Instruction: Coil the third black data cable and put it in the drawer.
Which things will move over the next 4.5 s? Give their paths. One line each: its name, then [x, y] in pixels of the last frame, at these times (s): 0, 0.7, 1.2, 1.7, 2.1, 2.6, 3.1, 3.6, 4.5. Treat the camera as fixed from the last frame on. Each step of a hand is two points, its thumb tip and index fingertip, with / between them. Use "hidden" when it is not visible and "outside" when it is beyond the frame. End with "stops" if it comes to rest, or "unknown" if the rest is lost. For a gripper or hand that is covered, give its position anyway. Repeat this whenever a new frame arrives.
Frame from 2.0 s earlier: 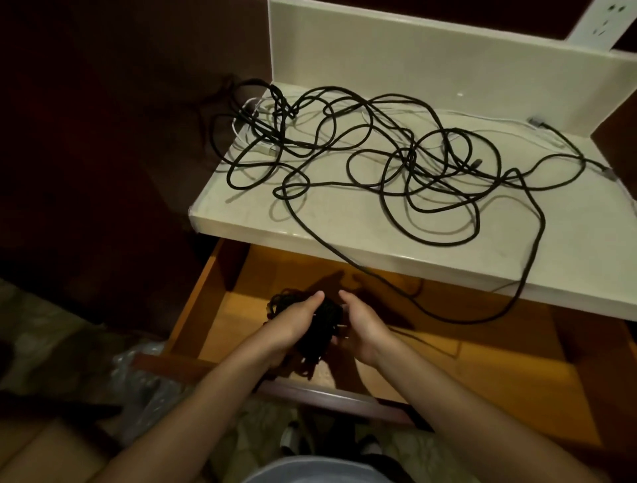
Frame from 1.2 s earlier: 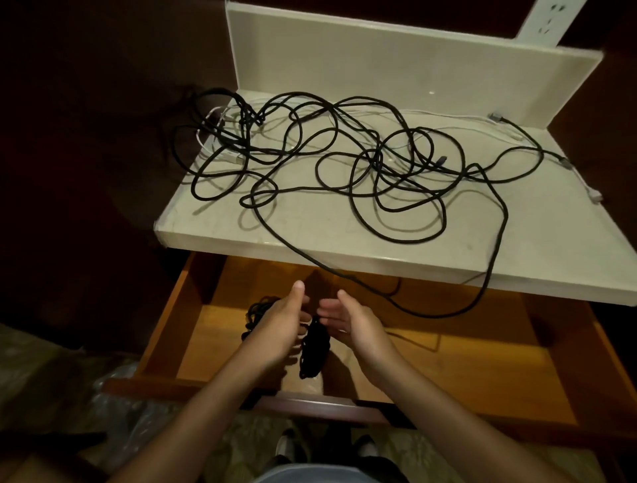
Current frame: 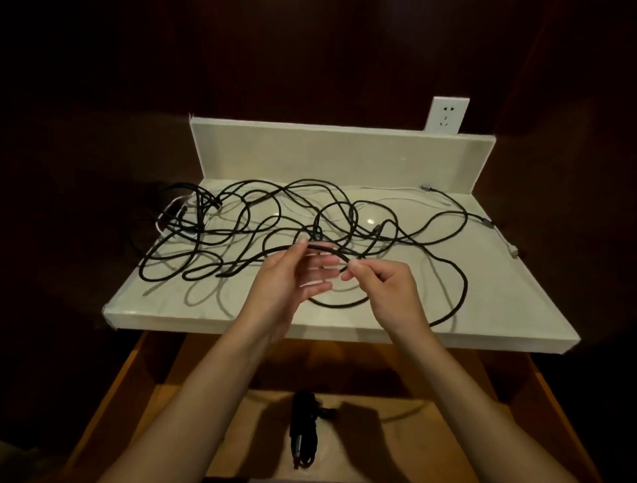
long black braided data cable: [333, 253] [349, 138] [386, 33] outside [365, 39] [331, 83] [394, 96] [348, 113] [339, 151]
left hand: [302, 238]/[330, 249] [301, 52]/[327, 54] outside outside outside [248, 27]/[268, 18] [393, 82]/[406, 130] outside [349, 95]/[359, 101]
right hand: [352, 260]/[341, 277] [401, 173]/[398, 190] [432, 10]/[408, 45] [446, 48]/[433, 71] [388, 32]/[369, 43] [394, 114]/[381, 128] [391, 10]/[372, 13] [372, 89]/[328, 125] [384, 45]/[351, 68]

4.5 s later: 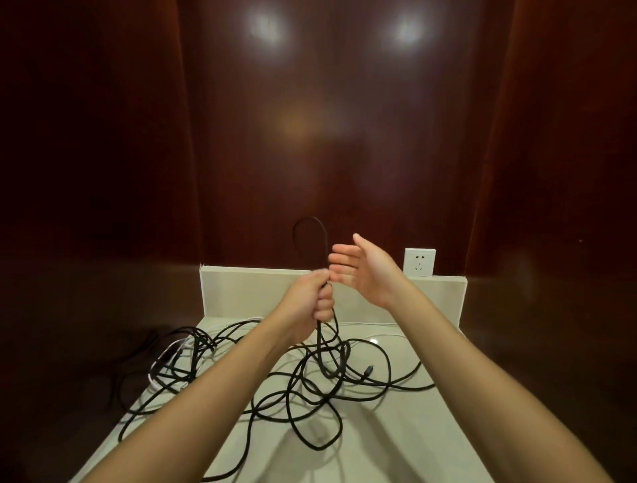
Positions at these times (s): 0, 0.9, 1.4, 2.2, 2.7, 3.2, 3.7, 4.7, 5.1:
long black braided data cable: [322, 309] [336, 290] [305, 316] [354, 290] [325, 294] [336, 305] [339, 308] [356, 291] [332, 291]
left hand: [326, 272]/[333, 279] [305, 261]/[349, 287] [311, 266]/[316, 271] [338, 266]/[366, 296] [301, 232]/[309, 235] [309, 248]/[328, 259] [316, 243]/[320, 260] [355, 274]/[368, 296] [294, 211]/[303, 220]
right hand: [351, 237]/[328, 250] [345, 233]/[339, 245] [346, 258]/[324, 269] [363, 227]/[351, 233] [345, 277]/[309, 302] [358, 267]/[351, 278] [360, 243]/[342, 259] [358, 214]/[343, 216] [344, 285]/[323, 319]

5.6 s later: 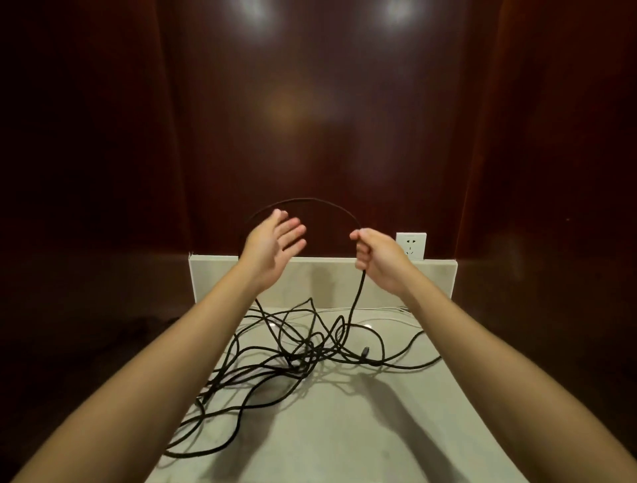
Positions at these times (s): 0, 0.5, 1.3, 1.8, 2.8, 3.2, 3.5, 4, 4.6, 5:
long black braided data cable: [359, 284] [340, 289] [341, 277] [326, 282] [331, 339] [322, 366] [313, 364] [299, 393] [295, 381] [282, 387]
left hand: [279, 212]/[293, 214] [339, 241]/[341, 252] [339, 244]/[365, 274] [336, 268]/[342, 283] [321, 323]/[322, 345] [330, 368]/[340, 412] [266, 343]/[291, 335] [252, 336]/[274, 352] [264, 338]/[283, 338] [232, 335]/[245, 337]
right hand: [360, 235]/[351, 239] [356, 206]/[339, 217] [373, 207]/[367, 215] [374, 237]/[390, 221] [355, 323]/[342, 336] [344, 357]/[338, 368] [353, 382]/[349, 398] [359, 407]/[353, 403] [324, 405]/[314, 425] [324, 424]/[325, 445]

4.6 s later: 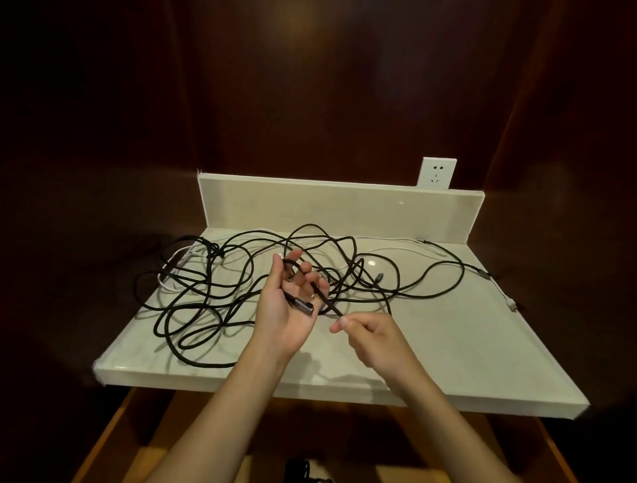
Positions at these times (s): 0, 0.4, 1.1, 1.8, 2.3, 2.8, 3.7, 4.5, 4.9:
long black braided data cable: [315, 294] [302, 299] [336, 305] [319, 288] [297, 281] [325, 297] [319, 293] [297, 274] [316, 288]
left hand: [284, 252]/[304, 252] [250, 248]/[264, 250] [339, 270]/[354, 337] [300, 264]/[326, 265] [243, 228]/[262, 241] [322, 253]/[319, 300] [307, 257]/[329, 282] [267, 233]/[290, 247] [307, 228]/[306, 264]
right hand: [343, 317]/[332, 334] [342, 333]/[343, 351] [358, 274]/[355, 282] [361, 277]/[359, 285] [383, 296]/[378, 292] [379, 266]/[369, 274] [380, 269]/[380, 279] [385, 281]/[375, 275] [358, 289]/[347, 291]

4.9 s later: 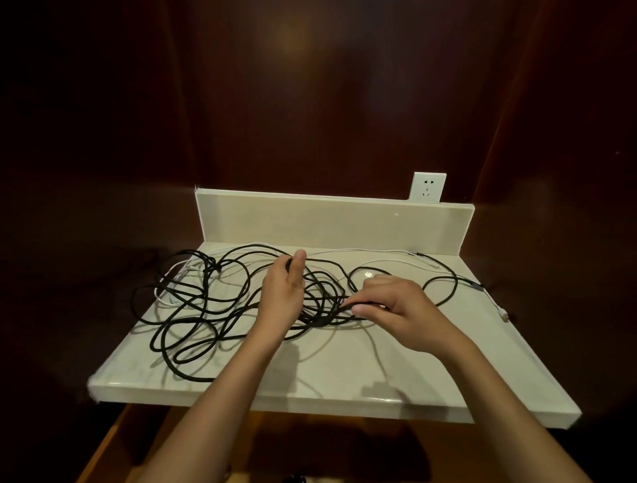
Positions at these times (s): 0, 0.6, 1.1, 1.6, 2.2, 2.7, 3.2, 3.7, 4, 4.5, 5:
long black braided data cable: [311, 301] [335, 326] [315, 324] [283, 290] [315, 316] [333, 345] [310, 317] [284, 297] [302, 311] [332, 350] [326, 347]
left hand: [302, 242]/[301, 277] [336, 269]/[367, 342] [337, 281]/[338, 318] [251, 260]/[283, 249] [313, 260]/[315, 302] [368, 311]/[354, 351] [309, 273]/[327, 298] [257, 260]/[275, 269] [301, 264]/[308, 294] [339, 290]/[353, 359] [350, 300]/[348, 339]
right hand: [352, 301]/[341, 304] [342, 271]/[344, 278] [362, 279]/[371, 295] [374, 275]/[373, 287] [347, 301]/[342, 311] [344, 288]/[347, 296] [356, 296]/[368, 311] [362, 310]/[366, 320] [355, 330]/[353, 335] [344, 303]/[343, 315] [350, 304]/[352, 318]

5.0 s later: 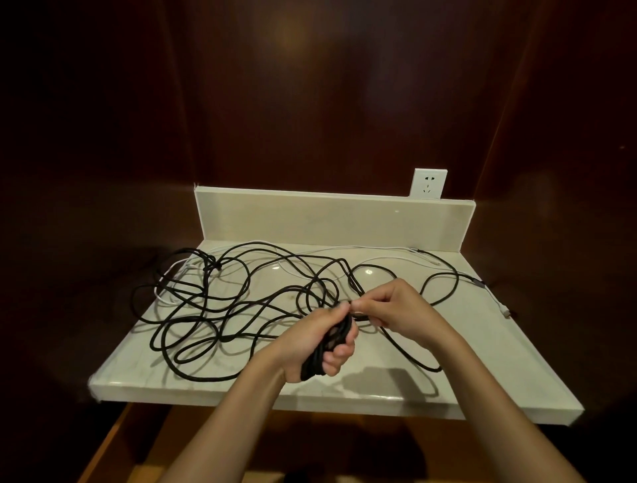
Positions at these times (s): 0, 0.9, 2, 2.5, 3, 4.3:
long black braided data cable: [327, 345] [284, 301] [311, 330] [281, 299] [276, 297] [303, 314]
left hand: [351, 298]/[349, 337] [280, 257]/[292, 283] [326, 282]/[333, 315] [255, 265]/[285, 254] [266, 249]/[284, 273] [296, 272]/[318, 283]
right hand: [351, 301]/[353, 315] [353, 323]/[347, 324] [365, 288]/[362, 302] [364, 291]/[365, 307] [352, 317]/[344, 317] [348, 284]/[352, 293]

